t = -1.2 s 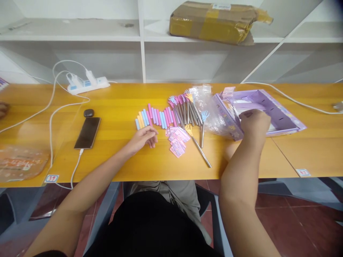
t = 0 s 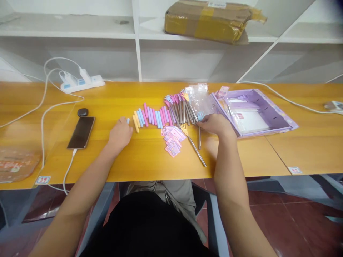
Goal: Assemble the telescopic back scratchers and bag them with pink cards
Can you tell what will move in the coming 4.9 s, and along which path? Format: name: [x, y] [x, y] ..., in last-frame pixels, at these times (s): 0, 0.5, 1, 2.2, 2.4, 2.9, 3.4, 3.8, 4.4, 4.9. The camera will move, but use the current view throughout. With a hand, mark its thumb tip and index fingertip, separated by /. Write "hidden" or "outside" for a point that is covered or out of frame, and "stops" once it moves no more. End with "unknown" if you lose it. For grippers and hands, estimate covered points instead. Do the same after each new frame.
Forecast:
telescopic back scratcher with blue claw: [199, 131] [212, 116] [179, 118] [175, 124] [175, 125] [169, 128] [166, 131] [163, 133] [163, 128] [164, 139]
light blue handle grip: [128, 121] [146, 125] [150, 129] [151, 134] [152, 135] [152, 137] [153, 138] [153, 139] [152, 136] [149, 143]
left hand: [128, 127]/[126, 122] [144, 127]/[147, 125] [150, 131]/[154, 129] [151, 136]/[154, 135] [151, 137]/[155, 136] [153, 138]/[156, 140] [155, 140]/[155, 144] [155, 141]/[154, 146] [155, 136]/[155, 142] [150, 144]/[147, 146]
right hand: [197, 124]/[201, 126] [219, 100]/[217, 108] [192, 106]/[187, 114] [192, 111]/[173, 106] [189, 113]/[172, 106] [181, 119]/[166, 108] [174, 125]/[159, 116] [171, 129]/[155, 120] [169, 132]/[161, 123] [174, 132]/[167, 125]

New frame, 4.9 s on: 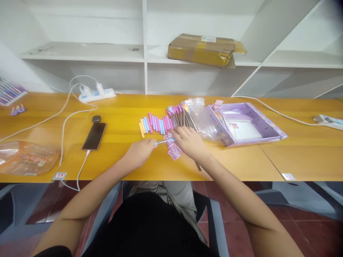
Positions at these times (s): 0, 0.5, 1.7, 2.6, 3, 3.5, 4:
telescopic back scratcher with blue claw: [167, 141] [170, 129] [179, 139] [165, 136] [168, 133] [173, 133] [177, 135]
light blue handle grip: [154, 144] [132, 129] [112, 136] [155, 137] [136, 134] [110, 130] [114, 131]
left hand: [155, 147]/[152, 149] [131, 131]/[132, 133] [112, 138]/[112, 135] [153, 139]/[155, 139] [142, 132]/[145, 134] [108, 132]/[111, 130] [107, 134]/[114, 132]
right hand: [176, 136]/[169, 131] [210, 131]/[202, 129] [240, 143]/[240, 143] [175, 134]/[174, 138] [187, 134]/[184, 137] [239, 135]/[237, 139] [243, 139]/[239, 141]

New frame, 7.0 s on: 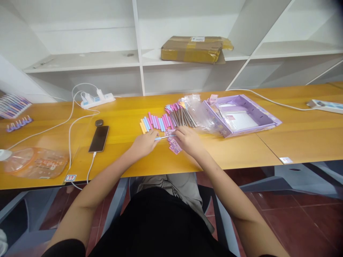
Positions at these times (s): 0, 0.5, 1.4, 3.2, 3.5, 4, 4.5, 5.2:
telescopic back scratcher with blue claw: [167, 136] [163, 124] [158, 122] hidden [165, 126] [188, 114] [172, 133] [170, 134]
light blue handle grip: [157, 139] [155, 132] [151, 130] hidden hidden [182, 125] [184, 140] [182, 140]
clear plastic bag: hidden hidden [202, 119] [152, 132] [153, 135] [153, 128] [141, 123] [149, 126]
left hand: [158, 140]/[158, 138] [156, 132]/[156, 134] [152, 131]/[152, 132] unknown
right hand: [174, 135]/[172, 138] [213, 105]/[209, 105] [196, 115]/[200, 111] [170, 124]/[168, 125] [164, 130]/[163, 132] [188, 109]/[181, 111] [169, 129]/[170, 137] [168, 132]/[169, 137]

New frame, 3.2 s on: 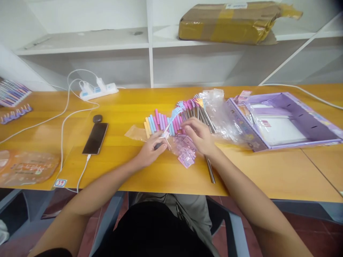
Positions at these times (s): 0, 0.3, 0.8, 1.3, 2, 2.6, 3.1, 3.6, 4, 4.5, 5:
telescopic back scratcher with blue claw: hidden [175, 132] [210, 118] [184, 143] [181, 143] [163, 132] [156, 130] [150, 122] [146, 122] [146, 120] [148, 122]
light blue handle grip: hidden hidden [198, 132] [201, 156] [198, 154] [180, 143] [172, 138] [163, 137] [158, 138] stops
clear plastic bag: [156, 138] [159, 141] [158, 134] [144, 126] [153, 130] [151, 125] [141, 123] [146, 119] [146, 120] [144, 119] [147, 120]
right hand: [182, 130]/[178, 130] [173, 138]/[171, 139] [211, 111]/[199, 113] [180, 138]/[180, 148] [178, 141]/[178, 147] [180, 145]/[171, 138] [181, 152]/[175, 140] [168, 154]/[167, 137] [169, 157]/[171, 144] [170, 149]/[173, 142] [174, 156]/[175, 151]

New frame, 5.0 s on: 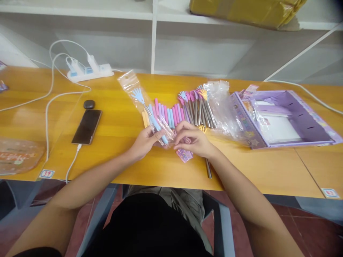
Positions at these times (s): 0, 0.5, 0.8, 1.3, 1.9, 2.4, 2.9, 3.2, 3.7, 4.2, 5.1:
telescopic back scratcher with blue claw: [147, 111] [150, 116] [152, 116] [173, 138] [162, 165] [163, 172] [160, 187] stops
light blue handle grip: [160, 131] [162, 134] [163, 136] [168, 160] [160, 188] [159, 195] [157, 203] stops
clear plastic bag: [146, 109] [150, 116] [149, 112] [173, 134] [163, 167] [163, 173] [160, 182] stops
pink card: hidden hidden hidden hidden [189, 134] [188, 133] [191, 124] [171, 144] [172, 143] [169, 144] [166, 154]
left hand: [166, 131]/[166, 132] [168, 134]/[166, 134] [173, 142]/[168, 140] [173, 158]/[171, 156] [167, 138]/[164, 139] [169, 139]/[164, 147] [169, 137]/[165, 151] [172, 140]/[168, 152] [171, 142]/[170, 152] [170, 143]/[170, 150] [170, 140]/[169, 148]
right hand: [173, 150]/[174, 145] [176, 149]/[179, 145] [171, 142]/[175, 142] [170, 150]/[170, 146] [185, 137]/[194, 132] [187, 134]/[192, 134] [191, 125]/[190, 126] [174, 147]/[173, 143] [174, 148]/[177, 140] [172, 148]/[177, 142] [173, 149]/[168, 149]

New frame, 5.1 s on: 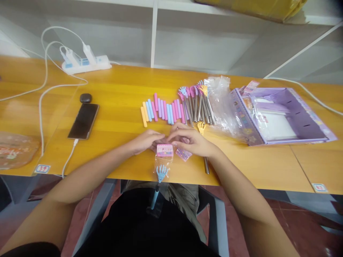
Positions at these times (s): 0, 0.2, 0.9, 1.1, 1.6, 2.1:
telescopic back scratcher with blue claw: [159, 185] [159, 185] [158, 185] [158, 187] [159, 180] [164, 172]
light blue handle grip: [154, 200] [154, 200] [154, 200] [154, 201] [153, 197] [159, 192]
clear plastic bag: [160, 178] [160, 178] [159, 179] [159, 181] [161, 176] [164, 170]
pink card: [165, 150] [165, 150] [165, 153] [166, 154] [169, 144] [170, 134]
left hand: [169, 135]/[167, 144] [169, 135]/[167, 144] [171, 137]/[169, 147] [165, 169]/[171, 159] [170, 164]/[175, 152] [172, 153]/[174, 138]
right hand: [172, 145]/[167, 144] [173, 145]/[170, 147] [169, 148]/[165, 136] [169, 150]/[166, 142] [177, 142]/[176, 143] [172, 139]/[171, 130]

